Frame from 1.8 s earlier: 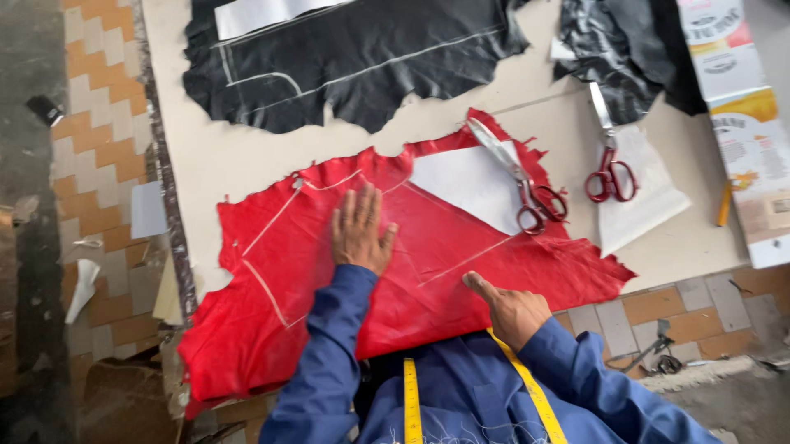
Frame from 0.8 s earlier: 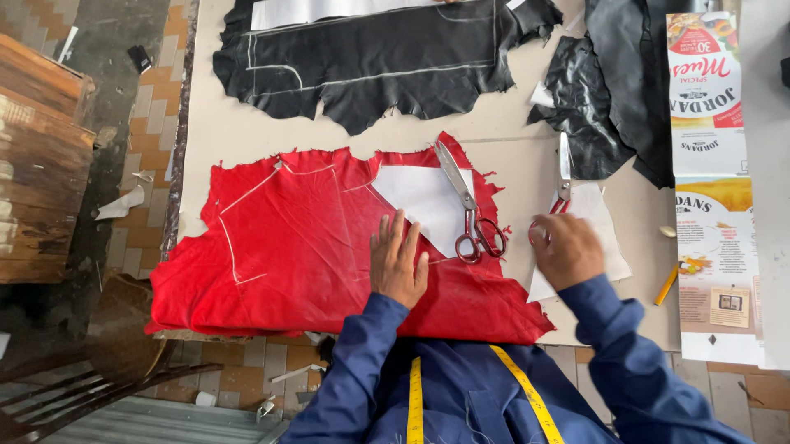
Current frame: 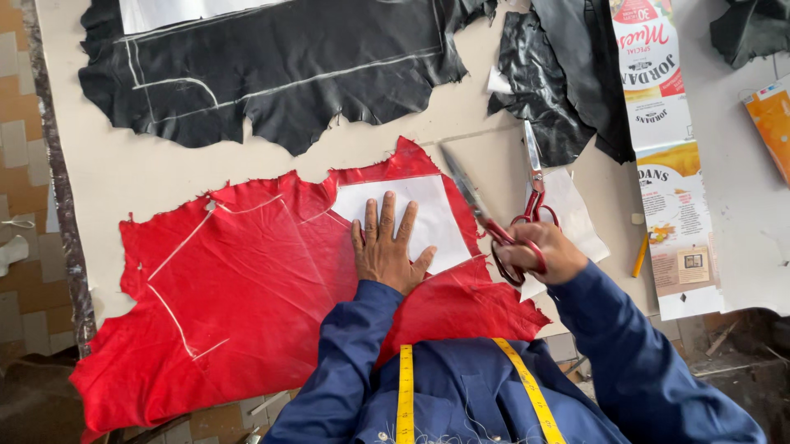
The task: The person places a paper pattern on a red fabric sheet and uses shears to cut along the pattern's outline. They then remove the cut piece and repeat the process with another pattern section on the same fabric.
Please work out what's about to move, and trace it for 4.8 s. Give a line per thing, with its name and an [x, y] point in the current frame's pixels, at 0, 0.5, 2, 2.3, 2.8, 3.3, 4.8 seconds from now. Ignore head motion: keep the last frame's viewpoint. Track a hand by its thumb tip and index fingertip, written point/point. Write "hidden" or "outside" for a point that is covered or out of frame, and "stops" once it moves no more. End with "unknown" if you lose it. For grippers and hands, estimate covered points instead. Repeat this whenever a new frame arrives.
red-handled shears: [491, 224] [571, 259] [519, 245] [508, 248] [501, 255] [489, 264] [470, 327]
red leather sheet: [290, 290] [290, 290] [290, 290] [290, 290] [290, 290] [290, 290] [258, 299]
left hand: [432, 248]/[413, 202] [424, 251]/[408, 206] [428, 255]/[420, 205] [429, 255]/[420, 204] [429, 255]/[420, 204] [429, 257]/[419, 205] [403, 258]/[421, 209]
right hand: [500, 253]/[503, 261] [593, 286]/[614, 277] [554, 261]/[569, 245] [537, 264]/[557, 246] [529, 274]/[553, 248] [518, 283]/[543, 260] [483, 357]/[512, 366]

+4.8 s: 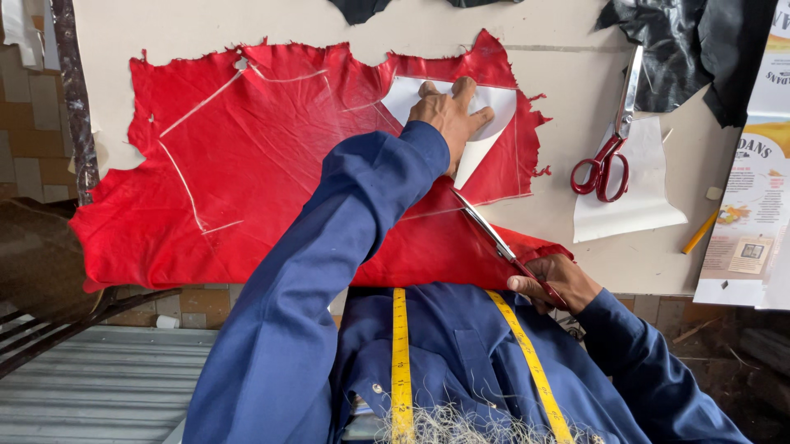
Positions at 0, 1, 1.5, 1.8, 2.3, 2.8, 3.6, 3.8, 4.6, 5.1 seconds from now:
red-handled shears: [506, 252] [494, 233] [485, 223] [479, 216] [460, 195] [452, 184] [439, 167] [446, 191] [356, 94] [521, 259]
red leather sheet: [284, 173] [288, 164] [285, 161] [282, 159] [246, 148] [339, 208] [351, 200] [295, 177] [278, 188] [300, 173]
white paper pattern: [475, 123] [483, 138] [480, 138] [481, 134] [478, 110] [486, 113] [489, 102] [506, 111] [495, 119] [476, 123]
left hand: [448, 164]/[483, 110] [450, 161]/[487, 104] [463, 109]/[483, 93] [478, 107]/[475, 76] [456, 101]/[481, 104] [446, 99]/[477, 109] [456, 93]/[474, 69] [478, 100]/[486, 82] [505, 114]/[480, 85] [470, 129]/[491, 102]
right hand: [511, 283]/[533, 298] [498, 264]/[513, 274] [488, 252]/[505, 261] [479, 251]/[511, 261] [462, 230]/[487, 239] [449, 217]/[487, 232] [428, 197]/[465, 214] [424, 192]/[444, 198] [376, 164]/[387, 175] [524, 298]/[539, 298]

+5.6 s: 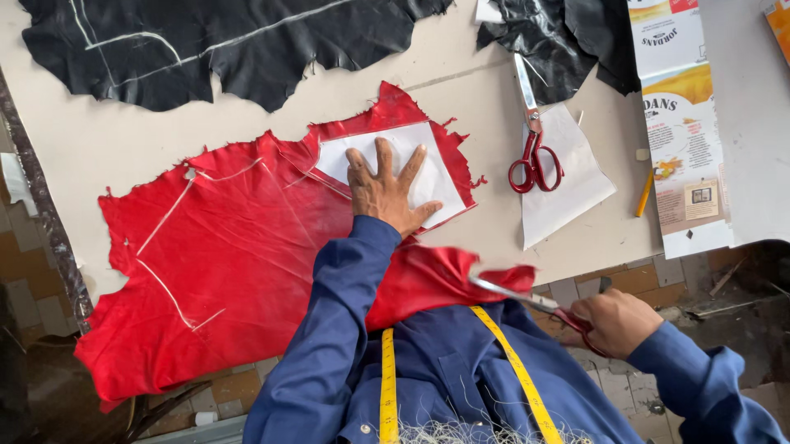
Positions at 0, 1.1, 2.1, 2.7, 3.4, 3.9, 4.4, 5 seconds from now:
red-handled shears: [543, 303] [528, 278] [500, 260] [493, 257] [484, 233] [474, 221] [469, 208] [468, 194]
right hand: [565, 335]/[573, 319] [536, 315]/[536, 312] [496, 290]/[512, 308] [486, 287]/[511, 306] [474, 269]/[500, 290] [459, 249]/[482, 270] [449, 232]/[462, 245] [459, 217]/[478, 242]

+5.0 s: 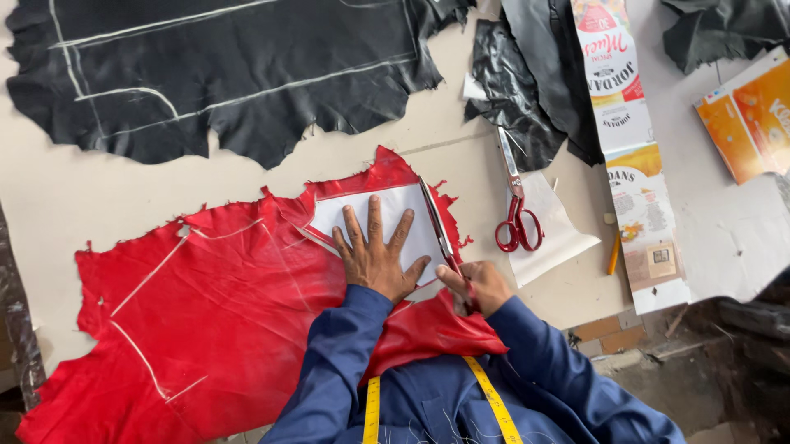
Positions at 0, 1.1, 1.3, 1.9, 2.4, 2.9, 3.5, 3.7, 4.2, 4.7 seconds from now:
red-handled shears: [447, 248] [476, 188] [478, 189] [449, 193] [430, 193] [413, 194] [396, 205] [398, 186] [431, 205] [440, 332]
white paper pattern: [388, 228] [398, 235] [399, 234] [398, 235] [396, 235] [394, 232] [406, 241] [421, 229] [409, 238] [401, 272]
left hand: [426, 259]/[410, 210] [430, 268]/[405, 216] [430, 266]/[403, 217] [427, 269]/[398, 220] [427, 268]/[397, 219] [427, 268]/[395, 220] [439, 273]/[411, 228] [455, 261]/[422, 213] [438, 265]/[409, 215] [425, 308]/[397, 262]
right hand: [440, 269]/[455, 293] [502, 208]/[526, 197] [497, 211]/[525, 198] [470, 217]/[498, 201] [448, 220]/[475, 201] [432, 223]/[457, 199] [417, 221]/[438, 198] [422, 203]/[432, 183] [447, 234]/[474, 228] [449, 365]/[455, 385]

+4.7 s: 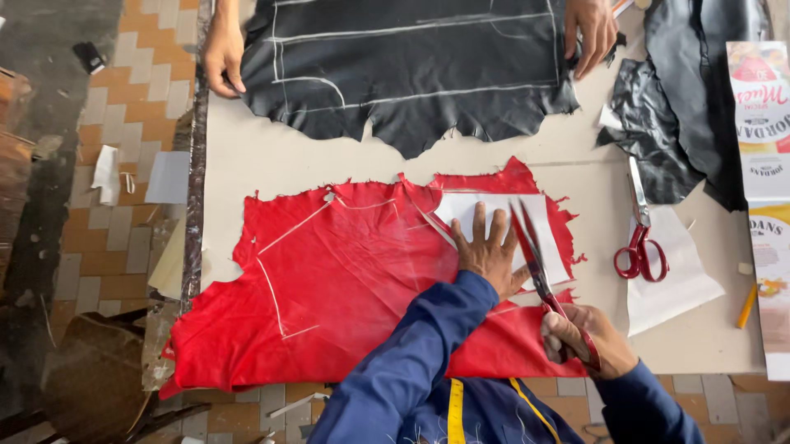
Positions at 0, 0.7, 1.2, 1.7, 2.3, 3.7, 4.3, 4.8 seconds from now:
red-handled shears: [543, 284] [439, 296] [385, 228] [372, 219] [373, 226] [407, 233] [503, 354] [643, 339]
white paper pattern: [512, 234] [505, 200] [490, 202] [487, 203] [485, 198] [485, 198] [529, 189] [520, 218]
left hand: [530, 269]/[509, 226] [450, 196]/[504, 199] [440, 192]/[505, 203] [435, 194]/[496, 203] [433, 198]/[499, 189] [432, 198]/[494, 188] [504, 198]/[513, 170] [499, 217]/[505, 170]
right hand: [548, 311]/[551, 335] [437, 316]/[426, 344] [382, 242]/[351, 252] [367, 229]/[337, 238] [365, 236]/[341, 253] [392, 245]/[386, 274] [475, 380]/[479, 396] [608, 359]/[609, 370]

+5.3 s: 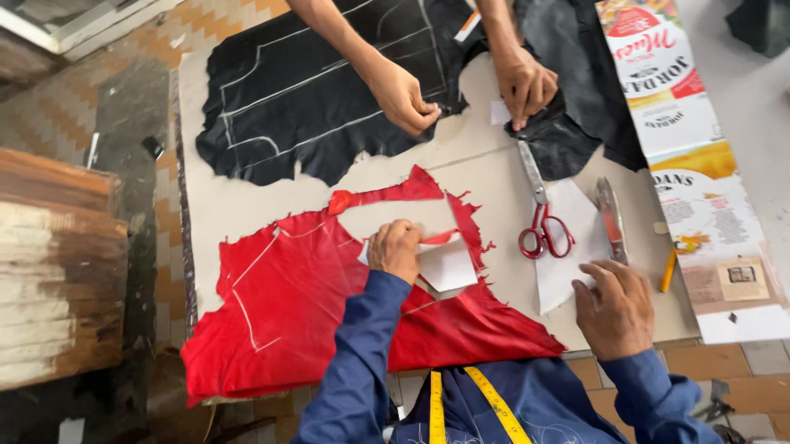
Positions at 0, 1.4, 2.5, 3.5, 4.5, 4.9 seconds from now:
red-handled shears: [614, 234] [635, 262] [635, 262] [635, 262] [663, 241] hidden
red leather sheet: [333, 296] [333, 296] [333, 296] [333, 296] [345, 308] [345, 306]
white paper pattern: [444, 265] [409, 327] [402, 314] [434, 304] [480, 233] [480, 233]
red leather pentagon piece: [438, 241] [419, 319] [392, 267] [422, 263] [475, 193] [475, 193]
red leather scrap strip: [422, 187] [602, 192] [755, 259] [755, 259] [755, 259] hidden
left hand: [417, 249]/[423, 240] [382, 329]/[380, 315] [351, 295]/[327, 311] [388, 258]/[370, 244] [477, 308]/[472, 288] [478, 316]/[456, 281]
right hand: [580, 285]/[587, 268] [607, 206]/[612, 192] [439, 283]/[425, 262] [471, 280]/[482, 275] [656, 252]/[664, 226] [618, 246]/[659, 214]

